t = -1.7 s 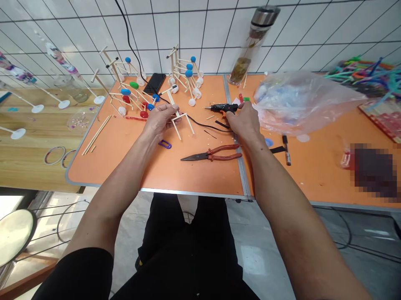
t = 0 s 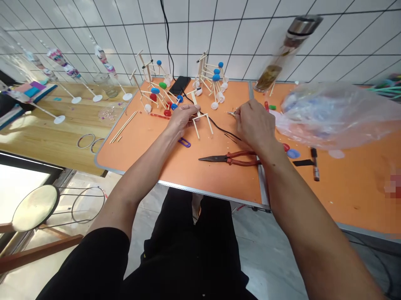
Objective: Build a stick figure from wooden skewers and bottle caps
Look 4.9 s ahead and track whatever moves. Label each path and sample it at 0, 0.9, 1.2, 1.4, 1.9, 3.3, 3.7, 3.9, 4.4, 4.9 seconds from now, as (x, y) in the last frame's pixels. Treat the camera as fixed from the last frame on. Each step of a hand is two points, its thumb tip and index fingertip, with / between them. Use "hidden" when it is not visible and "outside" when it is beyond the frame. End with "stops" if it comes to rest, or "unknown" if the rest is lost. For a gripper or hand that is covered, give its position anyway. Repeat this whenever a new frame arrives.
wooden skewer stick figure frame: (197, 112) (188, 105) (190, 105) (190, 104) (193, 106) stops
left hand: (204, 105)/(198, 110) (191, 91)/(187, 100) (191, 88)/(187, 100) (189, 87)/(188, 99) (192, 89)/(190, 101) (195, 91)/(193, 101) stops
right hand: (236, 116)/(233, 117) (217, 142)/(211, 147) (212, 138)/(209, 143) (211, 129)/(209, 133) (209, 128)/(215, 125) stops

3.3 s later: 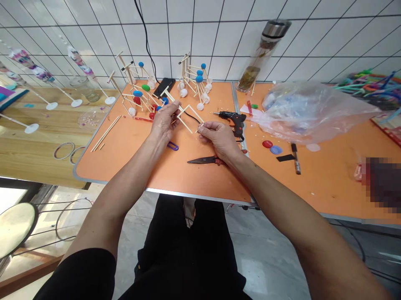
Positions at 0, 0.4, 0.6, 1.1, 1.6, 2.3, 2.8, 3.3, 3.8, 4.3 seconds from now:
wooden skewer stick figure frame: (180, 110) (181, 111) (181, 111) (181, 111) (180, 110) (180, 110) (180, 109) (181, 112) (187, 121) (184, 125)
short wooden skewer piece: (202, 125) (201, 125) (201, 125) (201, 126) (201, 125) (202, 125) (202, 124) (206, 126) (212, 127) (211, 127)
left hand: (178, 93)/(178, 104) (178, 94)/(178, 104) (179, 93)/(178, 104) (176, 92)/(178, 104) (177, 92)/(177, 104) (178, 92)/(177, 105) (178, 92)/(177, 105) (181, 94)/(179, 106) (189, 110)/(185, 118) (184, 114)/(182, 124)
right hand: (195, 128)/(200, 129) (194, 127)/(199, 129) (194, 128)/(199, 129) (194, 128)/(199, 129) (194, 127)/(200, 128) (195, 128)/(200, 128) (195, 128)/(200, 129) (205, 130)/(205, 129) (214, 129)/(211, 126) (211, 129)/(209, 129)

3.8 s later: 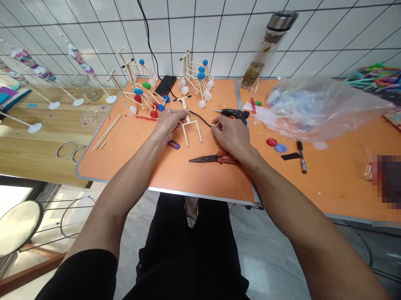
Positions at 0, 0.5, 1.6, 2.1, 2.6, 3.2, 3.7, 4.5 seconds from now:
wooden skewer stick figure frame: (188, 119) (187, 123) (186, 126) (187, 125) (192, 129) stops
left hand: (190, 108)/(186, 116) (185, 112)/(183, 122) (182, 117)/(180, 125) (182, 117)/(181, 125) (182, 118)/(182, 125) (180, 116)/(178, 122) (178, 118)/(182, 118) (181, 126)/(190, 130)
right hand: (216, 127)/(212, 124) (213, 127)/(211, 127) (210, 130)/(208, 130) (210, 130)/(208, 130) (210, 130)/(208, 131) (210, 129)/(208, 130) (211, 131)/(209, 131) (206, 134)/(194, 131)

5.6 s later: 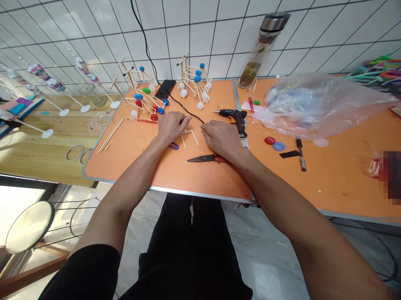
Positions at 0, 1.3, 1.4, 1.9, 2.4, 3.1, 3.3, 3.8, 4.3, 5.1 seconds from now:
left hand: (188, 117)/(182, 127) (198, 112)/(185, 130) (196, 110)/(183, 128) (184, 110)/(173, 124) (188, 112)/(176, 125) (184, 108)/(173, 122) (186, 109)/(175, 123) (195, 116)/(186, 129) (201, 126)/(200, 128) (200, 128)/(200, 132)

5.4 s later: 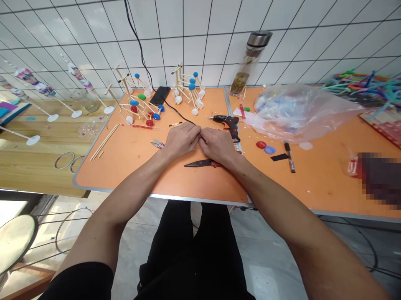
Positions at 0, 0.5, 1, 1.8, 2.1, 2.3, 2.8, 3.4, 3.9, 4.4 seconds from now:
left hand: (196, 134)/(197, 138) (198, 134)/(197, 137) (169, 122)/(172, 123) (179, 129)/(178, 131) (179, 131)/(179, 131) (179, 131)/(179, 131) (179, 130)/(179, 131) (179, 131)/(179, 132) (178, 130)/(179, 132) (177, 127)/(177, 129)

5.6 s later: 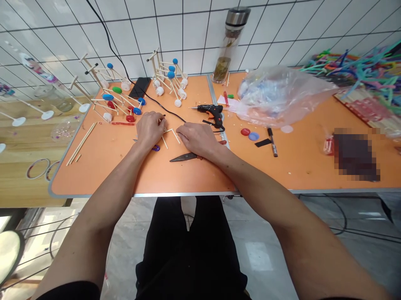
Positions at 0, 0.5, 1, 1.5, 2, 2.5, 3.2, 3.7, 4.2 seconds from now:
long wooden skewer: (81, 143) (81, 143) (81, 143) (81, 143) (81, 143) (81, 143) (81, 143) (81, 143) (69, 136)
left hand: (162, 121)/(164, 122) (162, 121)/(164, 122) (162, 121)/(164, 122) (162, 121)/(165, 122) (163, 120)/(166, 122) (161, 115)/(162, 121) (83, 137)/(86, 137) (85, 149)/(83, 149) (75, 145)/(72, 149)
right hand: (182, 132)/(179, 135) (180, 133)/(180, 136) (179, 134)/(180, 136) (180, 134)/(180, 137) (205, 109)/(199, 110) (203, 114)/(199, 114) stops

